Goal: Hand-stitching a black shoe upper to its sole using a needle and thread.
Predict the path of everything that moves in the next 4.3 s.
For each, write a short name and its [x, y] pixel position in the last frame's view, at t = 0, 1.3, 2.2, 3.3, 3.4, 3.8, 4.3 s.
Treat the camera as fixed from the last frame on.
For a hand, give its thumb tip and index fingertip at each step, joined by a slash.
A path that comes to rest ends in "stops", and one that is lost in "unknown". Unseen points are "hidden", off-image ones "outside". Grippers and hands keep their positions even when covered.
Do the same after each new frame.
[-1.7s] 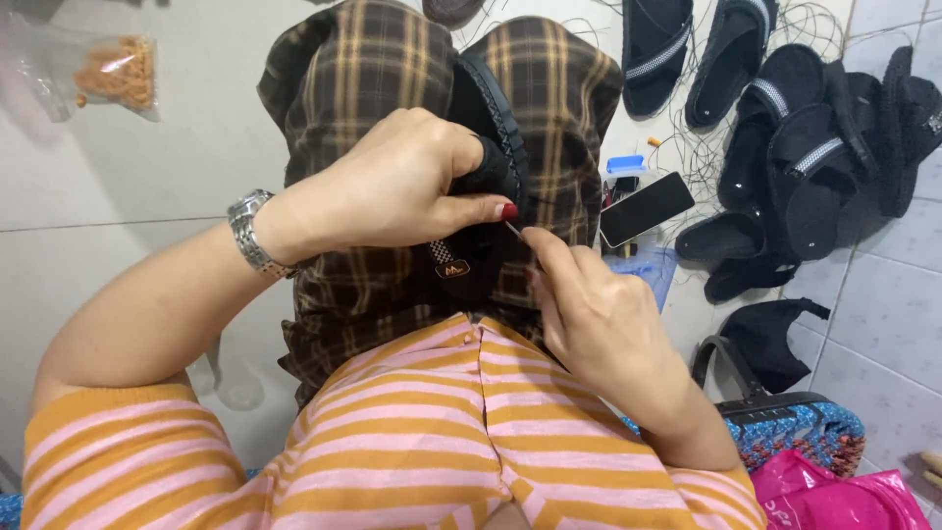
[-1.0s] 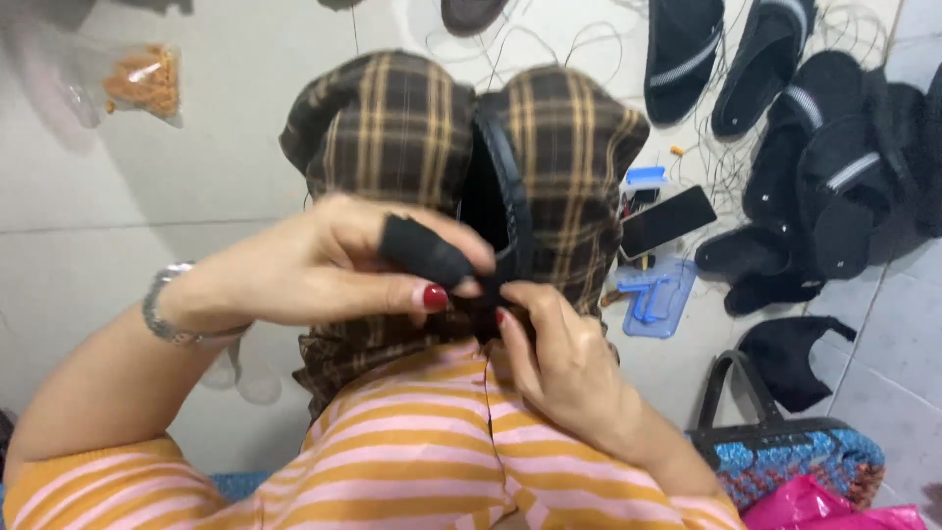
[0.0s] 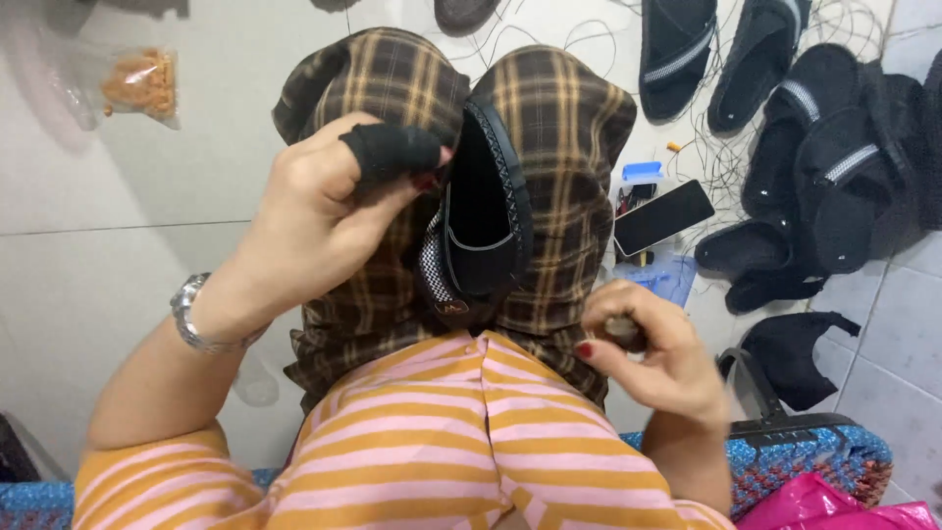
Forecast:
wooden-handled stitching awl: [621, 331] [592, 312] [579, 285] [539, 281] [532, 279] [545, 285] [532, 297]
black stitching thread: [459, 199] [447, 231] [375, 149] hidden hidden hidden [498, 225]
left hand: [422, 175]/[441, 154] [410, 244]/[368, 238] [376, 118]/[278, 90] [512, 216]/[452, 139] [511, 210]/[447, 138] [491, 206]/[480, 108] [453, 238]/[486, 235]
right hand: [585, 347]/[590, 327] [577, 308]/[579, 255] [573, 297]/[535, 262] [555, 308]/[534, 269] [543, 305]/[529, 269] [525, 294]/[537, 263] [515, 309]/[534, 274]

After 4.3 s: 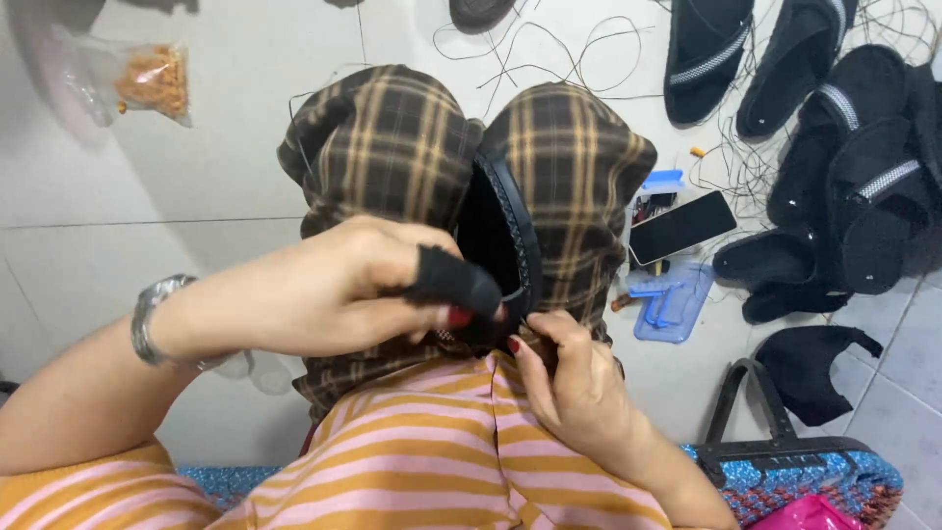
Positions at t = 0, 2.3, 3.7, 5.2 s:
black sandal with patterned strap: [493, 243] [489, 267] [503, 257] [503, 252]
wooden-handled stitching awl: [539, 342] [631, 343] [599, 345] [549, 337]
black stitching thread: [503, 302] [451, 272] hidden [502, 285]
left hand: [457, 316]/[492, 310] [415, 288]/[418, 254] [527, 242]/[479, 193] [473, 287]/[473, 279]
right hand: [522, 352]/[541, 319] [620, 350]/[619, 290] [594, 369]/[554, 305] [525, 343]/[544, 312]

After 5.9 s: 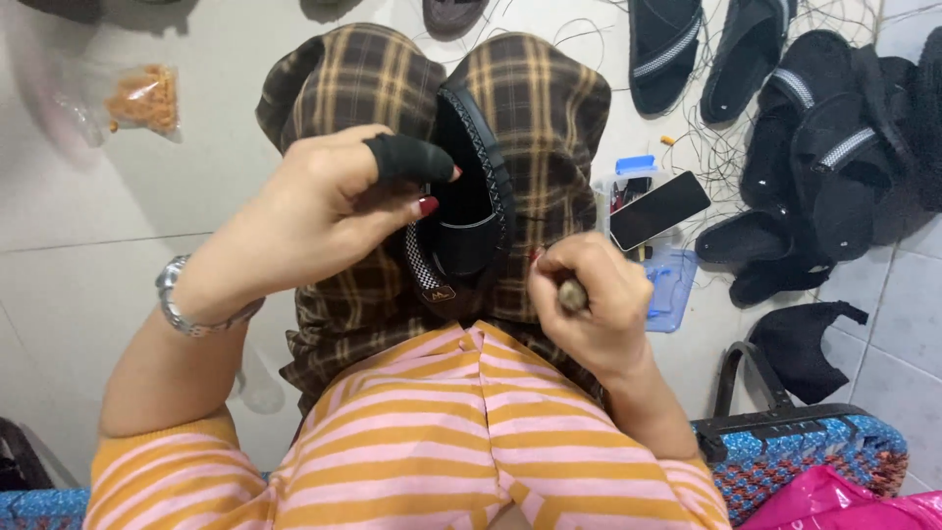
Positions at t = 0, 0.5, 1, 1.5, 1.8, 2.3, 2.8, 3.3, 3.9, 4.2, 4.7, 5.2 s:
wooden-handled stitching awl: [571, 293] [782, 299] [570, 286] [553, 279] [564, 259] [572, 258] [554, 259] [523, 255] [521, 255] [520, 274] [594, 334] [629, 321]
black stitching thread: [459, 218] [402, 184] [441, 213] [431, 194] [254, 90] hidden hidden hidden [483, 206] [473, 214] [528, 279] [532, 249]
left hand: [425, 203]/[447, 169] [334, 164]/[342, 130] [356, 217]/[397, 193] [397, 138]/[443, 159] [230, 30]/[160, 63] [482, 198]/[435, 155] [501, 194]/[441, 127] [504, 190]/[429, 121] [413, 250]/[436, 242] [448, 228]/[455, 225] [482, 255]/[465, 141] [455, 217]/[449, 156]
right hand: [554, 264]/[555, 268] [816, 283]/[816, 256] [527, 269]/[533, 231] [510, 259]/[513, 269] [561, 281]/[529, 240] [574, 276]/[525, 235] [556, 281]/[530, 232] [522, 270]/[515, 238] [510, 269]/[519, 248] [506, 280]/[517, 254] [593, 335]/[567, 303] [582, 337]/[572, 334]

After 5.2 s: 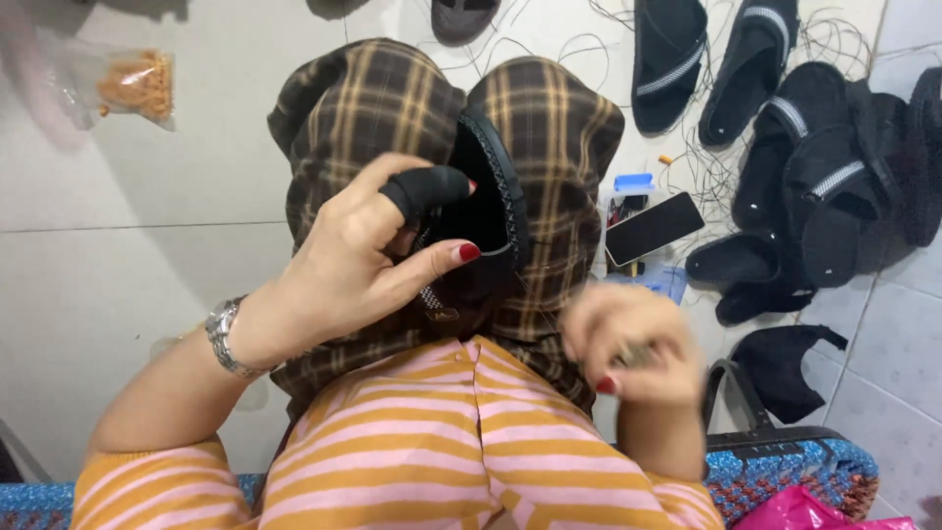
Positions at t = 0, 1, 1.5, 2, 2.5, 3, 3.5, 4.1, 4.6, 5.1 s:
wooden-handled stitching awl: [633, 355] [596, 310] [580, 291] [557, 278] [577, 284] [533, 274] [526, 288] [548, 294] [581, 310] [637, 266]
black stitching thread: [542, 280] [529, 271] [523, 267] [499, 238] hidden hidden hidden [491, 237] [449, 191] [438, 208]

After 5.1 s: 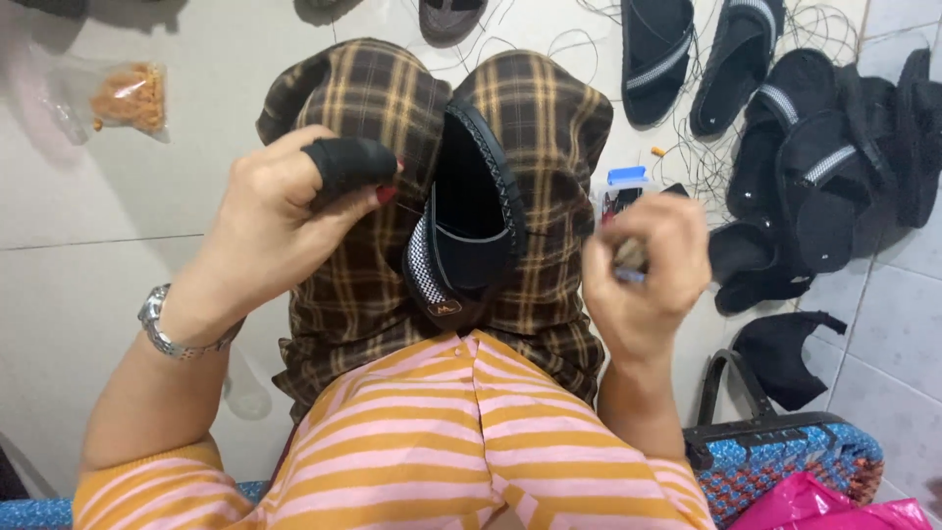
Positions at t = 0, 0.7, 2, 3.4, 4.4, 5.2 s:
black sandal with patterned strap: [468, 213] [468, 213] [474, 214] [445, 207] [467, 228] [461, 232]
wooden-handled stitching awl: [629, 256] hidden [549, 214] [545, 266] [553, 297] [516, 286]
black stitching thread: [430, 206] [255, 157] [422, 214] [252, 191] hidden hidden
left hand: [380, 188]/[390, 168] [225, 141]/[210, 115] [379, 190]/[381, 225] [177, 167]/[122, 150] [496, 226]/[467, 165] [491, 230]/[453, 162]
right hand: [608, 238]/[599, 240] [873, 264]/[854, 233] [504, 202]/[512, 127] [576, 286]/[536, 245] [543, 320]/[516, 257] [497, 286]/[503, 263]

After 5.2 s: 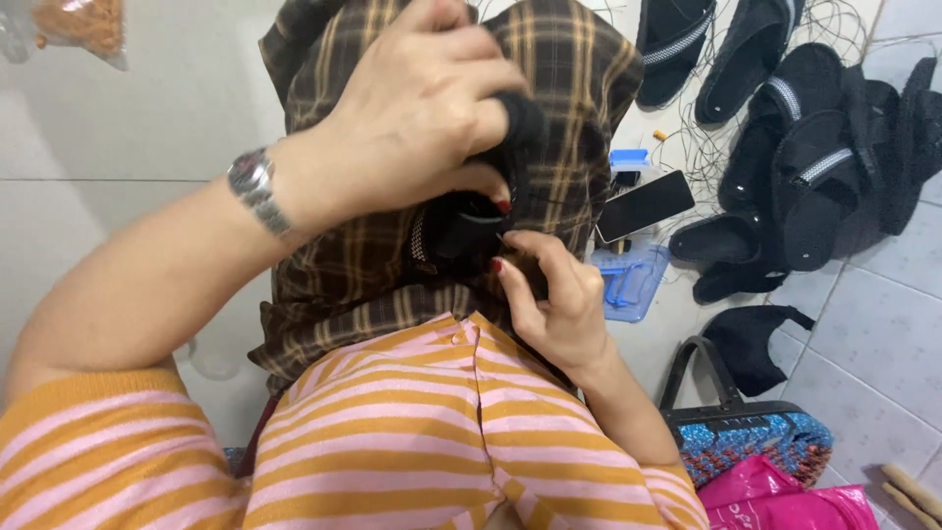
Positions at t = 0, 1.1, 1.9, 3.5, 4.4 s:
black sandal with patterned strap: [474, 203] [489, 199] [483, 158] [472, 179] [472, 179]
wooden-handled stitching awl: [527, 265] [519, 285] [527, 259] [799, 301] [561, 270]
black stitching thread: hidden [482, 232] [500, 212] [418, 191] [498, 251]
left hand: [508, 204]/[476, 126] [463, 233]/[401, 232] [493, 267]/[481, 184] [355, 199]/[332, 194] [453, 266]/[377, 267]
right hand: [507, 264]/[515, 240] [512, 294]/[521, 262] [525, 279]/[518, 232] [791, 252]/[794, 232] [518, 246]/[521, 250]

